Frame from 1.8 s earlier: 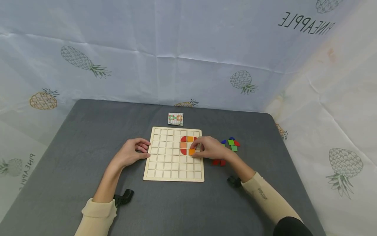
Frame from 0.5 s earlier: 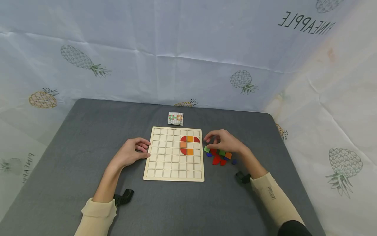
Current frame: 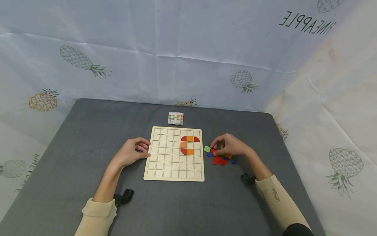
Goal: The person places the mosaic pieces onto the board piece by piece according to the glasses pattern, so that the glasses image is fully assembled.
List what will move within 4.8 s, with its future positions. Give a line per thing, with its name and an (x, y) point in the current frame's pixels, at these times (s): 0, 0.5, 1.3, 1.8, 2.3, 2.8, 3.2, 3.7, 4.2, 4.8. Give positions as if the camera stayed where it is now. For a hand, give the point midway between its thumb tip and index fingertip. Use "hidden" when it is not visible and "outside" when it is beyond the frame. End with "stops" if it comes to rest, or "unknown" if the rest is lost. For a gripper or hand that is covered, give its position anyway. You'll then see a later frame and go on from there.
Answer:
red quarter-circle tile: (213, 151) (214, 150) (214, 148) (206, 148) (199, 152) (197, 152) stops
right hand: (213, 153) (213, 153) (214, 152) (206, 151) (198, 155) (197, 152) (196, 155) (196, 155) (202, 150) (219, 143)

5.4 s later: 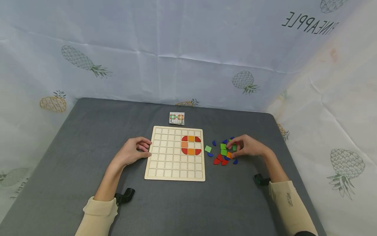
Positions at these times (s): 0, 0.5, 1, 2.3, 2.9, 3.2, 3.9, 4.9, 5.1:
orange square tile: (230, 155) (230, 155) (231, 153) (200, 146) stops
right hand: (231, 153) (231, 157) (231, 156) (199, 148) (200, 149) (204, 146) (214, 144) stops

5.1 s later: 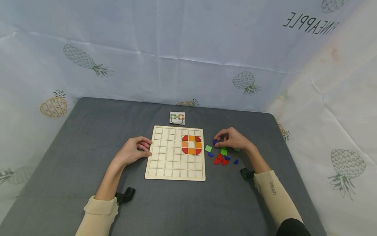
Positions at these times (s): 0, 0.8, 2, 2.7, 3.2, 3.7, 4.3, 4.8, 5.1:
blue semicircle tile: (215, 142) (204, 147) (197, 159) stops
right hand: (216, 144) (205, 150) (197, 159) (198, 158) (209, 152) (222, 155) (228, 161) stops

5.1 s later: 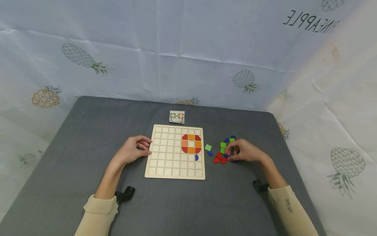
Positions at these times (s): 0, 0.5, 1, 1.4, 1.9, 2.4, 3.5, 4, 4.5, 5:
blue semicircle tile: (227, 156) (228, 156) (218, 157) (204, 160) (200, 168) (197, 166) stops
blue semicircle tile: (210, 153) (210, 153) (210, 153) (210, 153) hidden hidden (210, 153) (210, 154) (208, 155) (198, 160)
right hand: (228, 160) (230, 160) (219, 159) (206, 163) (199, 171) (198, 168) (210, 157) (211, 157) (209, 158) (198, 164)

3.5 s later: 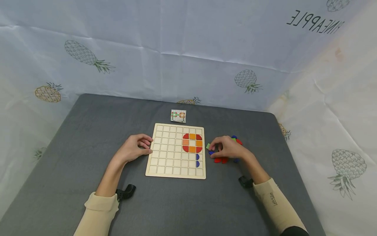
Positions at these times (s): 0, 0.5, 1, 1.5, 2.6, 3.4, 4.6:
blue semicircle tile: (211, 152) (211, 153) (209, 154) (199, 159) (192, 172) stops
right hand: (211, 156) (212, 157) (210, 157) (199, 163) (192, 175) (205, 156) (210, 149)

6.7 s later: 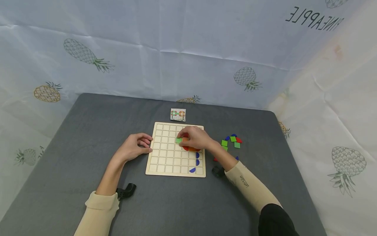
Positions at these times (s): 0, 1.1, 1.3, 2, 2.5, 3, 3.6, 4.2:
green square tile: (224, 143) hidden hidden (224, 142) (224, 141) (222, 140) (211, 141) (192, 137)
right hand: (178, 142) (207, 141) (215, 142) (226, 143) (225, 143) (224, 142) (213, 141) (193, 139)

